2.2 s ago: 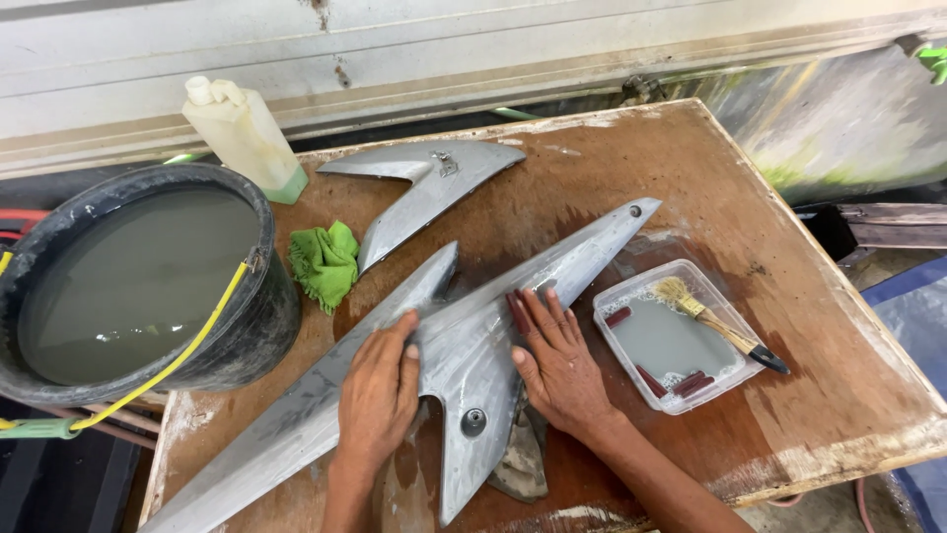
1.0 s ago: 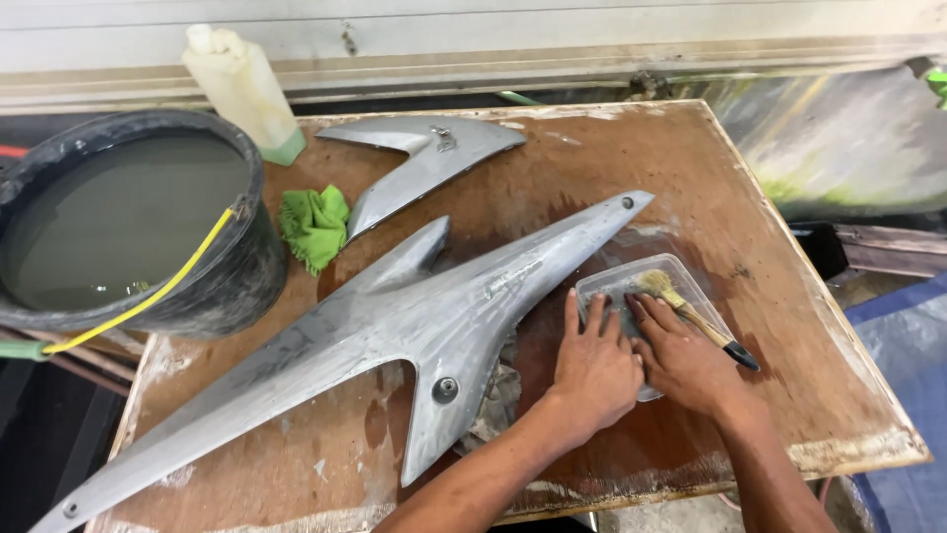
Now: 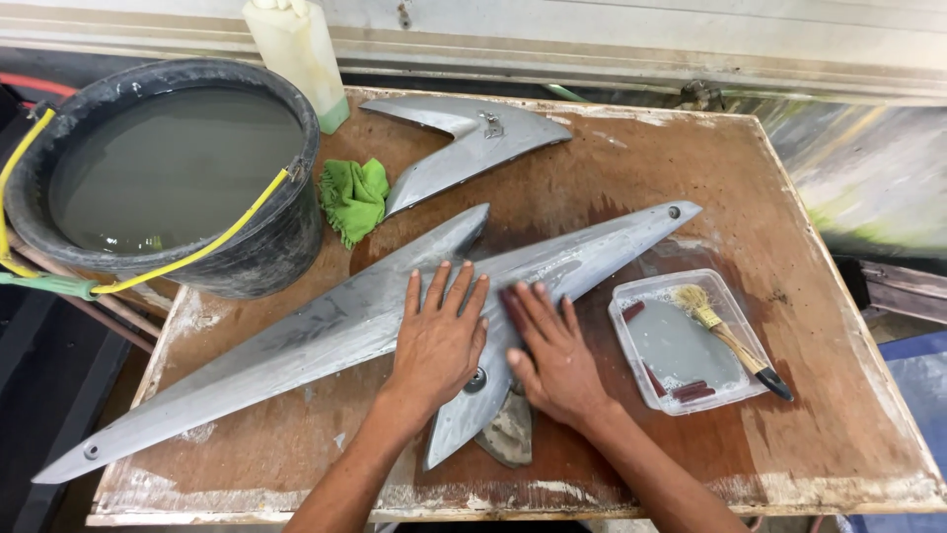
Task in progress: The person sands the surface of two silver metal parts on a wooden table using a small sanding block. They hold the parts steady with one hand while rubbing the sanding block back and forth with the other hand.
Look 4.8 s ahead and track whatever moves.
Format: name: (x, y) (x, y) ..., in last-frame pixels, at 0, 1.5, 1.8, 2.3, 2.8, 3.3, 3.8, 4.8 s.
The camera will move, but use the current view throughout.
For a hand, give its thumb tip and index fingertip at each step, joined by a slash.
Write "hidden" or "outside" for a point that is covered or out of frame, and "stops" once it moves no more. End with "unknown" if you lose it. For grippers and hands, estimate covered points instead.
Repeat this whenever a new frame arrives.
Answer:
long silver fairing panel: (417, 306) (436, 305) stops
small maroon sanding block: (515, 311) (561, 273) (556, 273) (543, 285) (549, 278) (543, 282) (534, 282) (552, 268)
left hand: (482, 321)/(484, 279) (491, 285)/(486, 253) (490, 285)/(485, 253) (489, 285)/(483, 254) (490, 285)/(483, 254) (482, 282)/(484, 254) stops
right hand: (509, 348)/(506, 297) (544, 305)/(560, 258) (542, 303)/(553, 259) (530, 321)/(542, 273) (543, 307)/(550, 266) (530, 320)/(540, 271) (525, 317)/(531, 274) (541, 301)/(551, 258)

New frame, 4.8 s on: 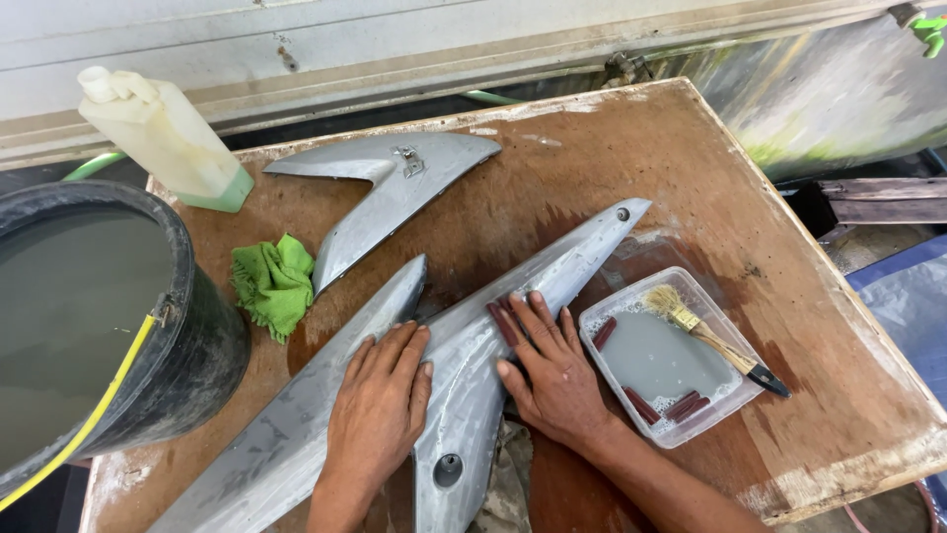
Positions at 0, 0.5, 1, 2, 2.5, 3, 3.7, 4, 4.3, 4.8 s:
long silver fairing panel: (388, 388) (387, 388) (387, 386) (386, 387) (387, 389) (388, 393) (366, 411) (368, 407) (367, 405) (326, 453)
small maroon sanding block: (505, 323) (521, 308) (496, 334) (513, 321) (511, 322) (505, 328) (497, 342) (482, 356) (479, 362) (455, 387)
left hand: (428, 367)/(421, 333) (428, 367)/(422, 333) (428, 367)/(421, 332) (428, 369)/(421, 334) (428, 369)/(421, 335) (427, 374)/(430, 345) (433, 479)/(418, 438) (428, 505)/(404, 480) (434, 485)/(415, 470) outside/(359, 527)
right hand: (501, 363)/(501, 312) (509, 349)/(518, 292) (490, 384)/(492, 325) (505, 363)/(511, 304) (501, 364)/(507, 304) (503, 368)/(503, 315) (496, 387)/(495, 331) (486, 404)/(479, 348) (480, 418)/(476, 350) (464, 440)/(451, 383)

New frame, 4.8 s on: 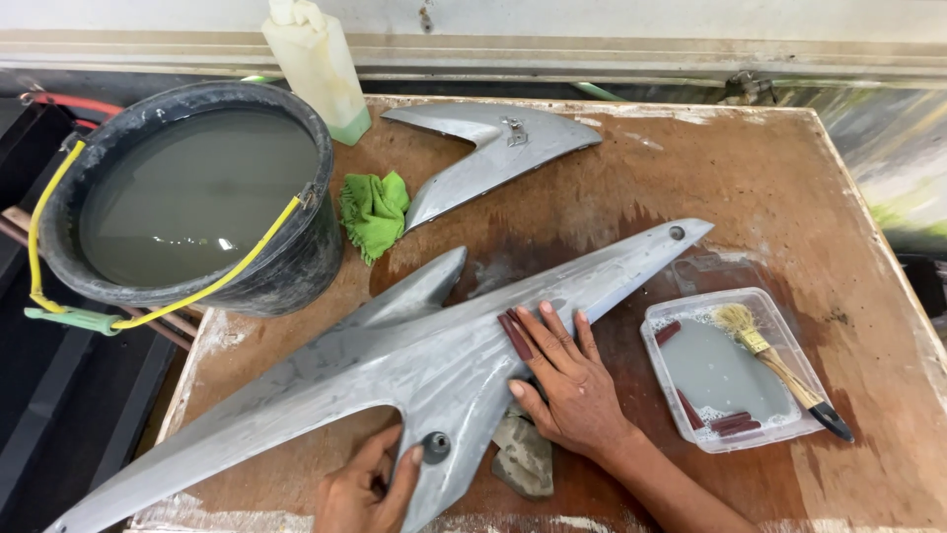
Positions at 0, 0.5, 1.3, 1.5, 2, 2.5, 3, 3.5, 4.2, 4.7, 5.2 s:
long silver fairing panel: (388, 366) (352, 367) (346, 380) (345, 383) (346, 385) (329, 385) (337, 382) (337, 384) (333, 382) (322, 378) (328, 385)
small maroon sanding block: (516, 335) (527, 315) (533, 302) (534, 302) (538, 298) (546, 300) (544, 314) (554, 307) (546, 305) (564, 318) (540, 311)
crumpled gray rag: (522, 452) (522, 452) (522, 452) (522, 452) (522, 452) (522, 452) (522, 452) (522, 452) (522, 452) (522, 452) (528, 412)
left hand: (415, 457)/(400, 437) (407, 440)/(369, 394) (482, 359)/(465, 284) (486, 359)/(465, 285) (507, 379)/(467, 281) (479, 386)/(464, 285) (480, 319)/(466, 289) (482, 298)/(465, 321) (482, 276)/(469, 314) (481, 255)/(458, 306) (490, 266)/(467, 313)
right hand: (514, 382)/(513, 330) (524, 359)/(525, 306) (534, 346)/(533, 294) (532, 344)/(533, 295) (534, 336)/(535, 296) (541, 339)/(546, 290) (536, 351)/(542, 296) (541, 343)/(550, 296) (541, 340)/(541, 290) (530, 378)/(547, 297) (498, 374)/(533, 292)

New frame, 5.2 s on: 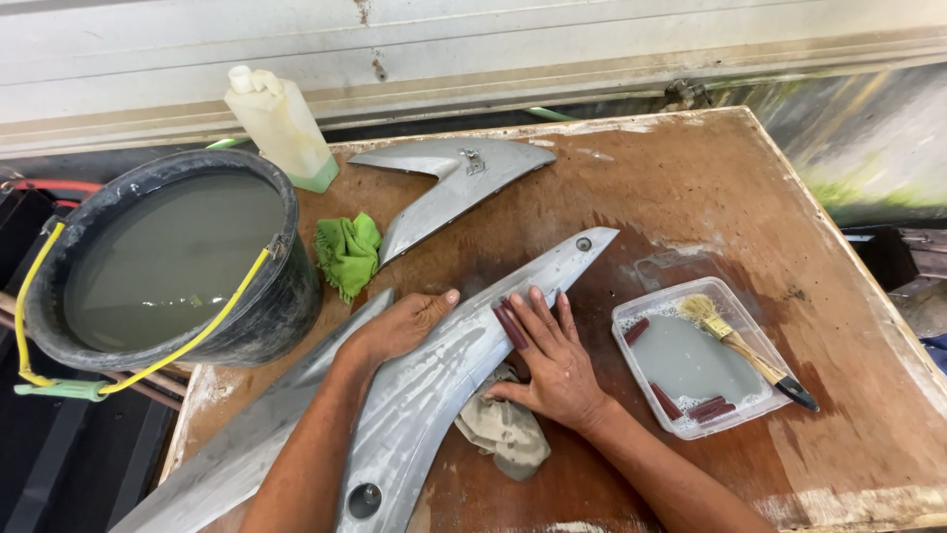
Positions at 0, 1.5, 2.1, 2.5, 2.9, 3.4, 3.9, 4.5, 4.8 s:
long silver fairing panel: (315, 423) (327, 416) (328, 413) (328, 413) (329, 412) stops
small maroon sanding block: (511, 326) (540, 305) (548, 293) (532, 311) (525, 316) (531, 311) (551, 290) (564, 280) (571, 275)
right hand: (480, 392)/(499, 309) (531, 342)/(533, 293) (538, 328)/(543, 281) (522, 350)/(519, 299) (520, 353)/(515, 302) (524, 344)/(523, 297) (536, 323)/(545, 276) (547, 314)/(558, 265) (547, 313)/(567, 262)

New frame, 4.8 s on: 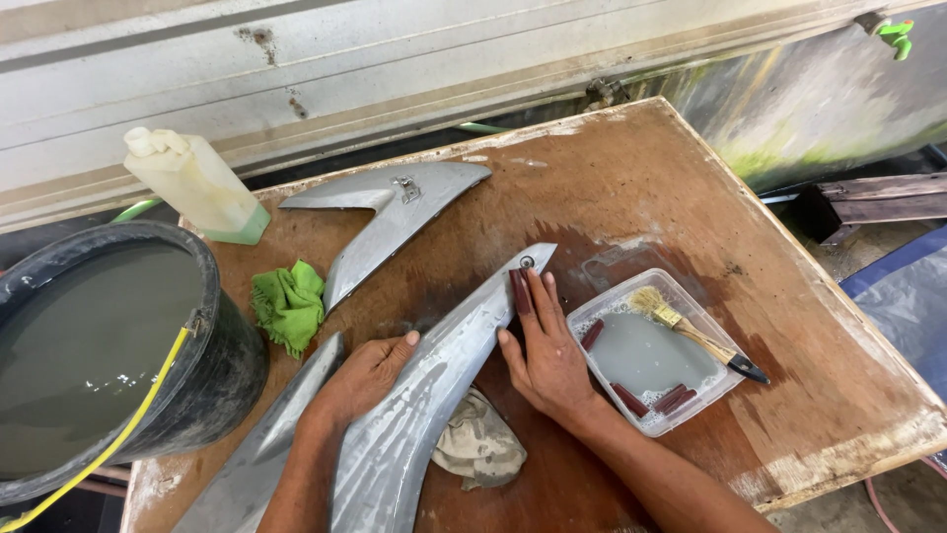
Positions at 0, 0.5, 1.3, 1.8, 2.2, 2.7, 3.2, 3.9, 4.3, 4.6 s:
long silver fairing panel: (296, 477) (297, 478) (283, 490) stops
small maroon sanding block: (521, 292) (523, 296) (493, 329) (491, 325) (478, 347) (465, 356) (477, 347) (465, 362) (482, 337) (488, 327)
right hand: (504, 333)/(515, 279) (507, 334)/(519, 283) (484, 369)/(483, 314) (489, 363)/(484, 313) (474, 387)/(466, 334) (470, 396)/(456, 346) (479, 388)/(470, 333) (468, 415)/(453, 356) (482, 372)/(472, 325) (485, 365)/(478, 317)

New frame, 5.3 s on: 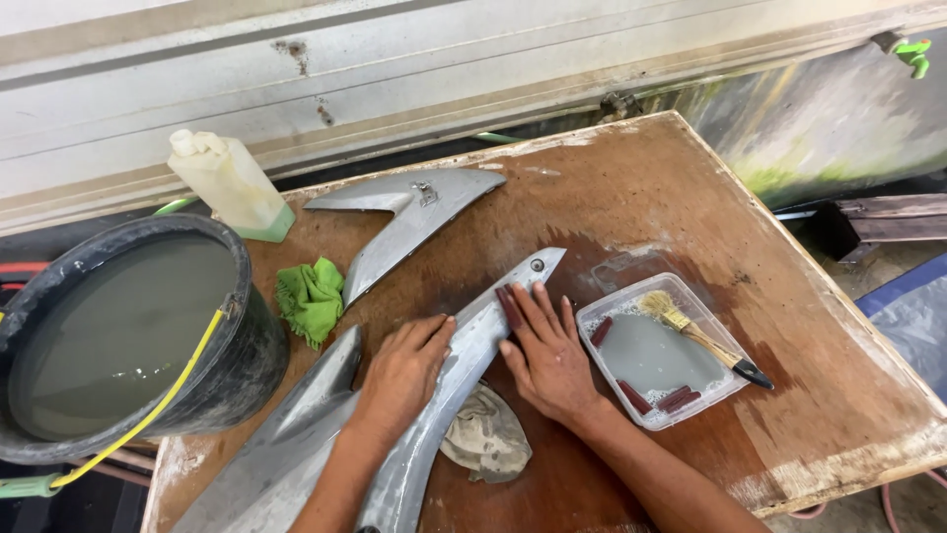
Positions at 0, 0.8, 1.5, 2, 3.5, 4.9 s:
small maroon sanding block: (509, 308) (500, 316) (519, 302) (508, 320) (526, 303) (538, 289)
left hand: (444, 348)/(453, 326) (445, 355)/(454, 320) (468, 371)/(461, 316) stops
right hand: (503, 345)/(503, 298) (499, 353)/(497, 304) (506, 336)/(517, 285) (503, 354)/(502, 305) (511, 340)/(526, 287) (526, 326)/(538, 278)

